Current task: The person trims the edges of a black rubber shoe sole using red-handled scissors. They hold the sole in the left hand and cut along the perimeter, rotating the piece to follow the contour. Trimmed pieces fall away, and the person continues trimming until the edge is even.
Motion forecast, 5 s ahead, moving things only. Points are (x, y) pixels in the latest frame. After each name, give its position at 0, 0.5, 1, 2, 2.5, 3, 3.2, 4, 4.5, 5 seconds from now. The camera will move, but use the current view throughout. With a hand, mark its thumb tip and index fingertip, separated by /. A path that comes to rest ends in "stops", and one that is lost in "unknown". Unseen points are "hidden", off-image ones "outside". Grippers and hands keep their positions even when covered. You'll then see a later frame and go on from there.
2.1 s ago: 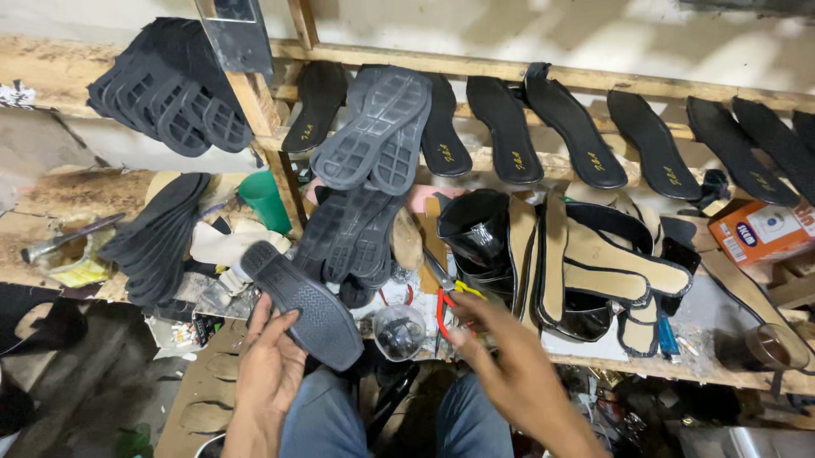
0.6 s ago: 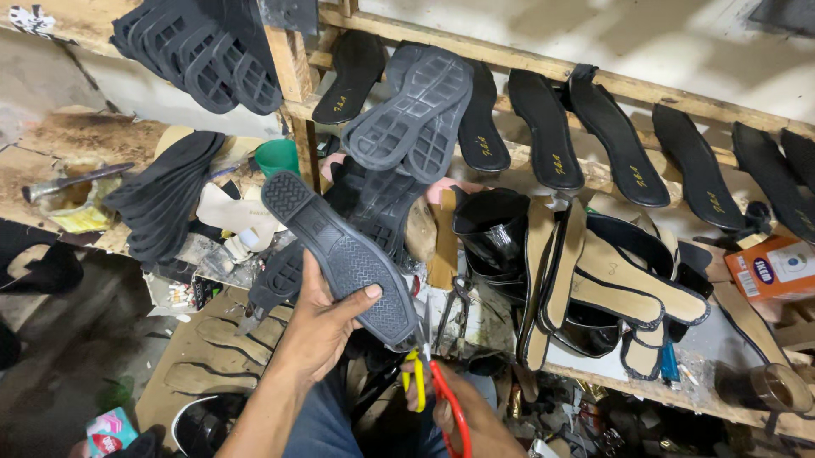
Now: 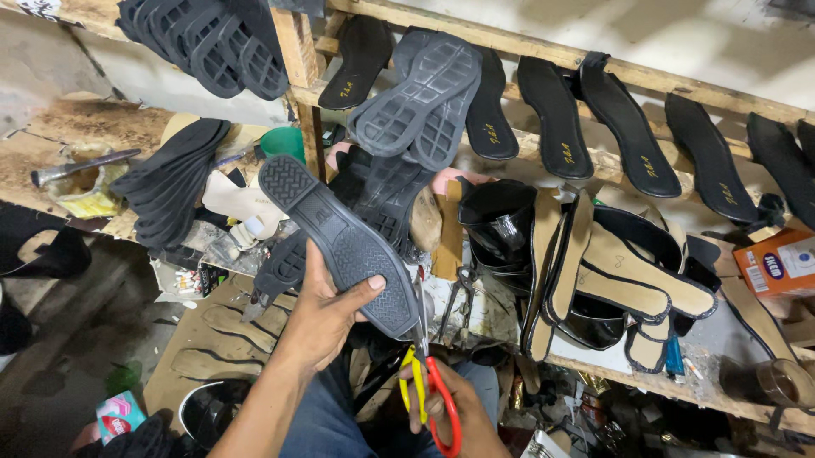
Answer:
black rubber shoe sole: (341, 246) (348, 248) (360, 263) (381, 295) (381, 310) (378, 332) (379, 340) (384, 365) (380, 382) (375, 370)
left hand: (381, 284)/(339, 219) (384, 290)/(350, 225) (391, 318)/(369, 239) (392, 362)/(385, 264) (386, 319)/(389, 277) (380, 317)/(386, 285) (383, 325)/(384, 291) (387, 336)/(388, 291) (381, 325)/(386, 289) (376, 337)/(371, 276)
right hand: (435, 399)/(402, 374) (424, 400)/(414, 378) (428, 402)/(414, 378) (433, 391)/(416, 379) (423, 403)/(421, 367) (415, 403)/(411, 391) (427, 379)/(411, 371) (417, 388)/(416, 354) (414, 383)/(405, 375) (416, 398)/(410, 378)

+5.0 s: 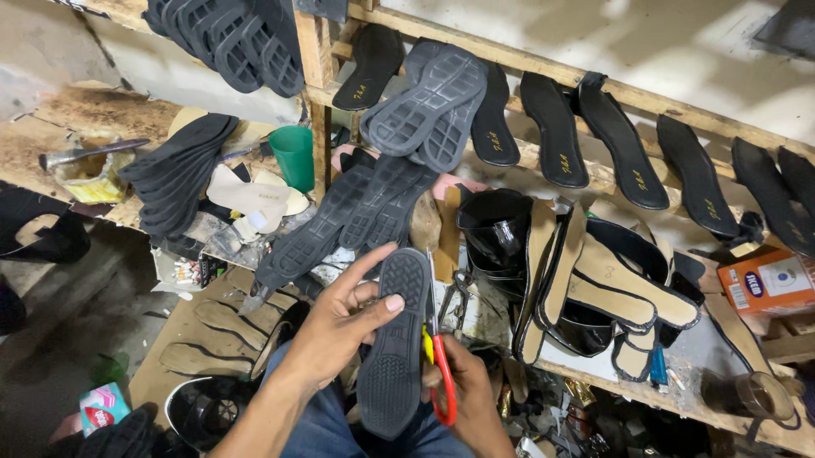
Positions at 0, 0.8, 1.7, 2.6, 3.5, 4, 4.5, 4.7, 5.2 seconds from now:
black rubber shoe sole: (395, 341) (397, 283) (393, 272) (392, 287) (397, 356) (346, 284) (358, 262) (356, 250) (359, 264)
scissors with red and yellow handles: (434, 336) (446, 322) (453, 335) (450, 345) (427, 374) (418, 373) (416, 359) (415, 366) (410, 370)
left hand: (399, 306)/(392, 250) (409, 279)/(425, 245) (395, 279)/(428, 247) (398, 296)/(429, 262) (340, 408)/(353, 344) (371, 314)/(351, 265) (382, 305)/(371, 252) (377, 307)/(373, 256) (376, 326)/(380, 272)
right hand: (429, 377)/(423, 357) (437, 351)/(419, 328) (460, 380)/(447, 352) (451, 392)/(439, 368) (426, 371)/(409, 376) (420, 423)/(395, 372) (419, 405)/(391, 369) (416, 406)/(403, 389) (426, 383)/(399, 388)

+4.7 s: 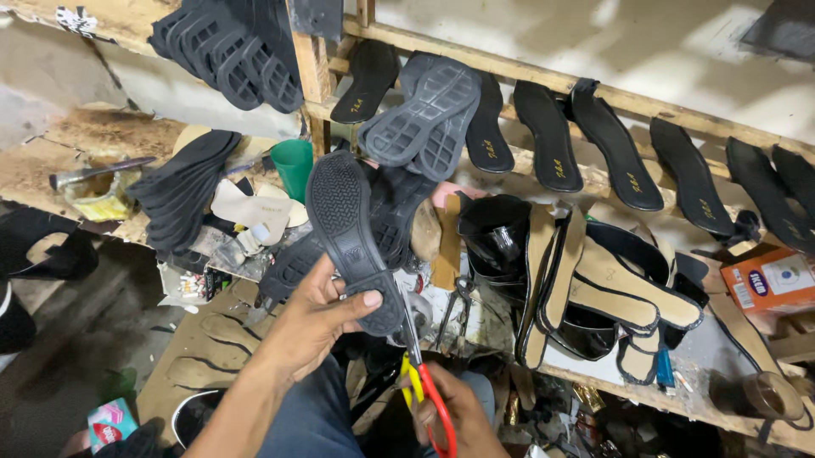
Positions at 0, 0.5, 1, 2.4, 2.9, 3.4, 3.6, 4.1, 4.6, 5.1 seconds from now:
black rubber shoe sole: (353, 244) (359, 255) (359, 261) (348, 313) (376, 349) (368, 349) (364, 350) (367, 360) (380, 329) (429, 111)
scissors with red and yellow handles: (416, 363) (411, 368) (405, 367) (437, 352) (406, 352) (400, 352) (401, 355) (411, 352) (426, 347) (439, 343)
left hand: (375, 300)/(370, 250) (374, 319)/(378, 266) (368, 306)/(361, 258) (339, 297)/(337, 272) (374, 321)/(376, 297) (365, 325)/(370, 297) (364, 326)/(371, 296) (372, 340)/(379, 311) (354, 308)/(394, 305) (429, 157)/(411, 111)
right hand: (418, 404)/(405, 387) (428, 381)/(401, 386) (403, 400)/(391, 382) (418, 389)/(407, 366) (400, 383)/(386, 356) (396, 392)/(382, 362) (397, 386)/(385, 376) (406, 381)/(394, 373) (390, 377)/(399, 357) (414, 372)/(407, 362)

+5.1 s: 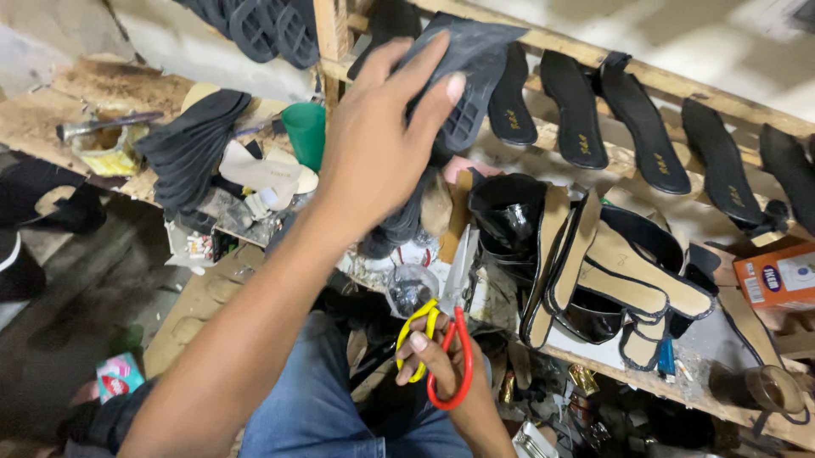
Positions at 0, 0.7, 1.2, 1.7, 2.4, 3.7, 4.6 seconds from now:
black rubber shoe sole: (452, 57) (443, 78) (429, 99) stops
scissors with red and yellow handles: (448, 309) (444, 281) (436, 278) (430, 265) (402, 244) (399, 272) (397, 248)
black rubber shoe sole: hidden hidden hidden hidden (318, 195) (357, 291) (338, 230)
left hand: (458, 83)/(439, 30) (448, 139)/(445, 92) (449, 153)/(449, 95) (393, 226)/(377, 174) (309, 233)/(292, 207) (363, 334)/(371, 301) (305, 192)/(351, 196)
right hand: (420, 337)/(412, 327) (434, 317)/(423, 305) (417, 317)/(407, 301) (422, 279)/(404, 295) (391, 255)/(378, 269) (361, 318)/(381, 286) (369, 293)/(382, 268)

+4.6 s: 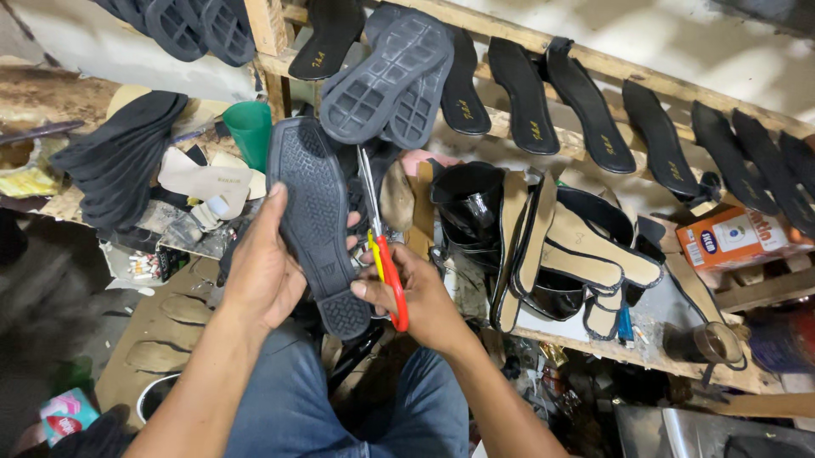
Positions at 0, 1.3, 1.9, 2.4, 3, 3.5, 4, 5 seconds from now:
scissors with red and yellow handles: (379, 239) (380, 253) (412, 293) (414, 307) (423, 305) (430, 310) (435, 325) (418, 344)
black rubber shoe sole: (316, 226) (330, 215) (361, 263) (373, 285) (383, 303) (367, 310) (342, 304) (258, 274)
left hand: (276, 189)/(326, 189) (321, 196)/(308, 155) (354, 236)/(323, 174) (366, 250)/(344, 194) (387, 268)/(375, 213) (386, 288)/(393, 235) (365, 301)/(389, 261) (190, 343)/(162, 286)
right hand: (356, 289)/(365, 261) (361, 306)/(391, 230) (403, 330)/(408, 282) (414, 336)/(410, 300) (421, 334)/(414, 314) (429, 358)/(410, 327) (452, 361)/(433, 347) (422, 382)/(408, 360)

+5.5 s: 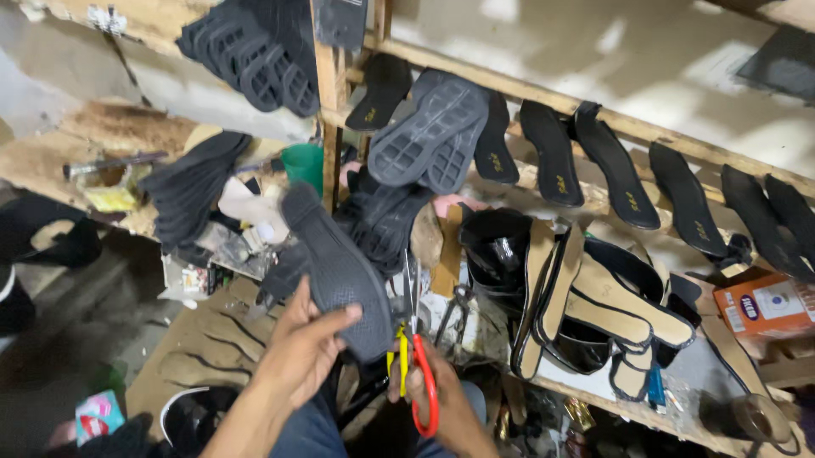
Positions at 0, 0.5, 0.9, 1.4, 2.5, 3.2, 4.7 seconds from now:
scissors with red and yellow handles: (413, 333) (411, 344) stops
black rubber shoe sole: (336, 272) (339, 246) (330, 233) (342, 239) (359, 268) (373, 284) (369, 354)
left hand: (355, 312)/(342, 266) (368, 278)/(340, 224) (363, 275)/(340, 223) (367, 291)/(354, 234) (377, 305)/(373, 249) (375, 288)/(374, 255) (374, 301)/(380, 276)
right hand: (410, 375)/(394, 350) (431, 390)/(385, 357) (407, 387)/(386, 365) (403, 385)/(396, 366) (409, 387)/(400, 370) (413, 383)/(405, 361) (395, 383)/(396, 337)

